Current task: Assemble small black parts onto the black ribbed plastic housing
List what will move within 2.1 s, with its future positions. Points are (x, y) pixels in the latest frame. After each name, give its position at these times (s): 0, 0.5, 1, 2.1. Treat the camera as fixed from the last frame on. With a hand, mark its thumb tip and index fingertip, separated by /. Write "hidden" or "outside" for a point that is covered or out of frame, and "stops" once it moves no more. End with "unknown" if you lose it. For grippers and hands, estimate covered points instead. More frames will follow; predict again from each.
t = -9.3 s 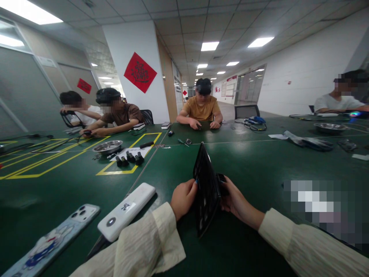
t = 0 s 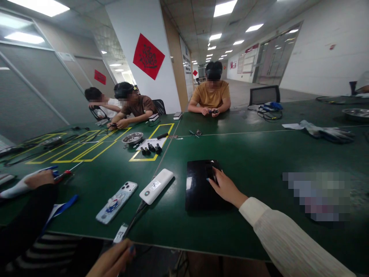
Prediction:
black ribbed plastic housing: (206, 185) (205, 183) (199, 181) (198, 181)
right hand: (209, 179)/(207, 168) (212, 180)/(212, 169) (207, 183)/(209, 166) (181, 210)/(178, 186)

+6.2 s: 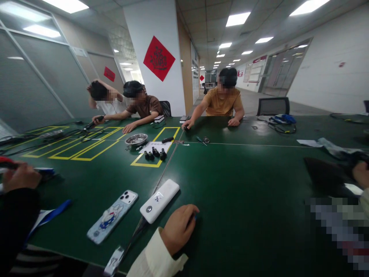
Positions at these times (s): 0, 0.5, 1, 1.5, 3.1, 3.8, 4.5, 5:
black ribbed plastic housing: hidden (354, 184) (354, 184) (354, 184) hidden (236, 196) (231, 203) (235, 200)
small black latch part: hidden (217, 171) (200, 194) (204, 197) (199, 200) stops
left hand: (194, 218)/(199, 216) (195, 219)/(196, 208) (190, 212)/(194, 203) (193, 215)/(198, 206) (190, 219)/(195, 218) (190, 220)/(197, 220) (190, 222)/(198, 222) (189, 222)/(197, 223)

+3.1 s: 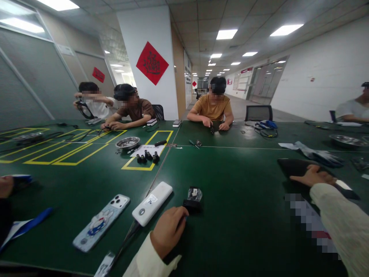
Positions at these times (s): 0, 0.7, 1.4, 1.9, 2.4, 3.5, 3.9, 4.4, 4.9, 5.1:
black ribbed plastic housing: hidden (225, 194) (221, 201) (224, 198) stops
left hand: (183, 219)/(188, 218) (183, 219)/(190, 220) (183, 222)/(191, 221) (182, 222)/(190, 223) (182, 221)/(190, 222) (181, 216)/(186, 217) (168, 209)/(170, 205) (183, 216)/(185, 216) (206, 244)/(205, 245) (209, 234)/(212, 236)

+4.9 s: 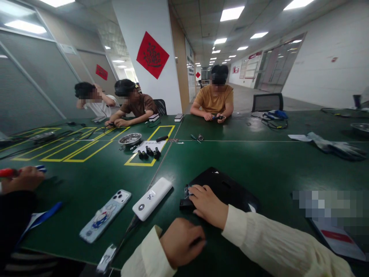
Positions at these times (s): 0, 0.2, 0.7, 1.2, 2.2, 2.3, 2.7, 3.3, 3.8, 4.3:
black ribbed plastic housing: (224, 194) (224, 194) (224, 194) (222, 191) (220, 194) (220, 194) (219, 193) (219, 192) (214, 178) (229, 184)
small black latch part: (187, 199) (187, 199) (187, 196) (195, 188) (226, 173) (225, 174) (221, 177) (223, 178) (229, 173) hidden
left hand: (203, 241)/(202, 242) (206, 232)/(209, 234) (220, 237)/(242, 240) (219, 225)/(226, 222) (215, 217)/(217, 216) (214, 216)/(218, 217) (214, 217)/(218, 215) (211, 217)/(220, 212) (197, 247)/(197, 235) (203, 252)/(199, 245)
right hand: (193, 213)/(189, 200) (194, 204)/(187, 199) (195, 207)/(181, 195) (200, 182)/(193, 177) (231, 170)/(222, 160) (230, 172)/(220, 162) (225, 174)/(216, 165) (218, 171)/(217, 170) (233, 164)/(227, 162) (239, 177)/(230, 173)

